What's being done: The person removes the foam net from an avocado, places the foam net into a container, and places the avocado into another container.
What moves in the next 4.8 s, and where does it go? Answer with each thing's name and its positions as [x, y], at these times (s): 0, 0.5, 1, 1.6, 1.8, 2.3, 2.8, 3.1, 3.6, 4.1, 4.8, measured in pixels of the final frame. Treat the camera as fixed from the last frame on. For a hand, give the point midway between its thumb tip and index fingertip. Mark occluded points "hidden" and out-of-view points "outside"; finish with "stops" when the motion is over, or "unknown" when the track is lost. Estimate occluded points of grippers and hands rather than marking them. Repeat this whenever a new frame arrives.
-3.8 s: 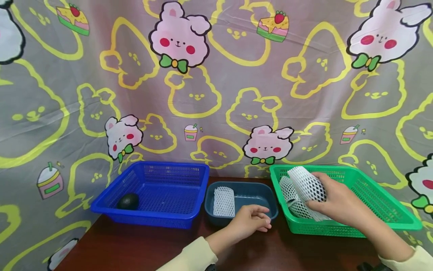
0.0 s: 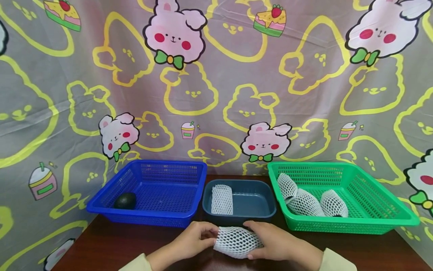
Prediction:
dark green avocado: [237, 242] [238, 242] [237, 242] [236, 243] [236, 243] [232, 239] [227, 234] [224, 233] [224, 233] [224, 235] [218, 233]
white foam net: [237, 242] [239, 241] [239, 241] [239, 242] [239, 242] [239, 240] [240, 236] [242, 236] [242, 236] [239, 237] [247, 235]
left hand: [218, 240] [222, 239] [225, 243] [233, 241] [233, 241] [225, 238] [223, 236] [223, 235] [223, 236] [222, 237] [216, 235]

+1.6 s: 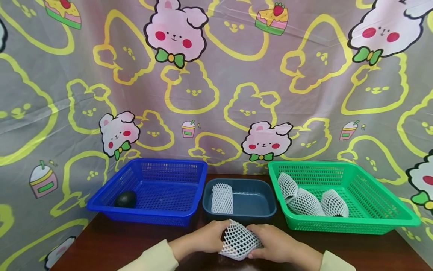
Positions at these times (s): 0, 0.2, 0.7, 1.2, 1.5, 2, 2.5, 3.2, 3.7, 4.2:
dark green avocado: [236, 242] [236, 242] [232, 238] [227, 233] [225, 232] [225, 233] [224, 234] [218, 232] [217, 233] [216, 235]
white foam net: [239, 241] [239, 241] [239, 239] [241, 235] [242, 235] [242, 235] [239, 236] [247, 234] [256, 222] [253, 202]
left hand: [233, 241] [233, 240] [225, 237] [224, 235] [223, 234] [223, 235] [222, 236] [217, 234] [214, 235] [213, 237]
right hand: [244, 244] [245, 244] [248, 244] [250, 239] [252, 238] [246, 237] [239, 240] [246, 237] [257, 222] [255, 203]

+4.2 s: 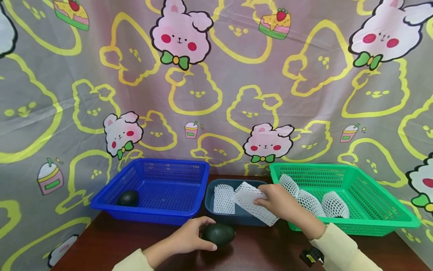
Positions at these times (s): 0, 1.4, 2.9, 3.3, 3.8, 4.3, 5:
dark green avocado: [219, 234] [217, 234] [217, 236] [216, 237] [212, 230] [198, 206] [175, 186]
white foam net: [255, 202] [241, 197] stops
left hand: [216, 236] [215, 237] [214, 238] [213, 239] [209, 231] [196, 208] [172, 187]
right hand: [257, 204] [246, 197] [246, 197] [248, 195] [238, 193] [218, 201] [199, 205]

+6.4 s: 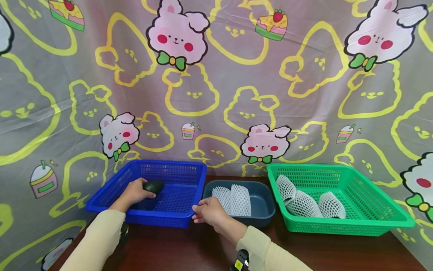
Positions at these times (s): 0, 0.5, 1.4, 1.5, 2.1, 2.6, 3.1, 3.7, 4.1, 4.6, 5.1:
dark green avocado: [153, 187] [152, 194] [151, 193] [150, 193] [151, 194] [152, 195] [151, 195] [148, 197] stops
left hand: [150, 190] [149, 195] [146, 195] [147, 195] [148, 194] [150, 192] [150, 190] [155, 185] [164, 184] [184, 186] [214, 197]
right hand: [192, 209] [193, 208] [192, 208] [192, 208] [192, 208] [192, 208] [193, 208] [203, 204] [220, 203] [245, 198] [270, 194]

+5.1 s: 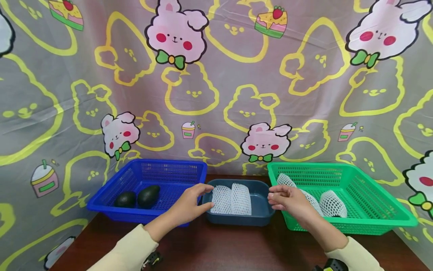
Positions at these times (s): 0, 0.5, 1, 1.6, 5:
avocado in white foam net: [333, 205] [333, 205] [333, 205] [332, 206] [330, 194]
left hand: [214, 196] [239, 205] [261, 211] [278, 208] [281, 207]
right hand: [270, 193] [296, 186] [318, 184] [332, 186] [328, 191]

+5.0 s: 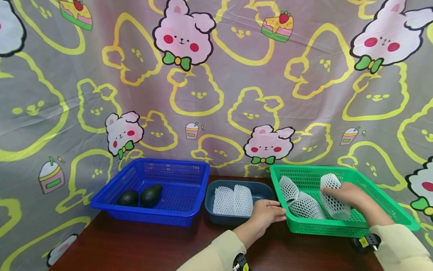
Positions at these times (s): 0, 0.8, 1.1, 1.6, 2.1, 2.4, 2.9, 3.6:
avocado in white foam net: [334, 196] [314, 192] [305, 195] [289, 202] [274, 215] [264, 221] [248, 233] [238, 243]
left hand: [284, 209] [275, 207] [266, 205] [254, 212] [241, 221] [236, 227] [228, 231] [223, 236]
right hand: [331, 193] [310, 189] [303, 193] [285, 202] [270, 214] [261, 223] [247, 237] [238, 247]

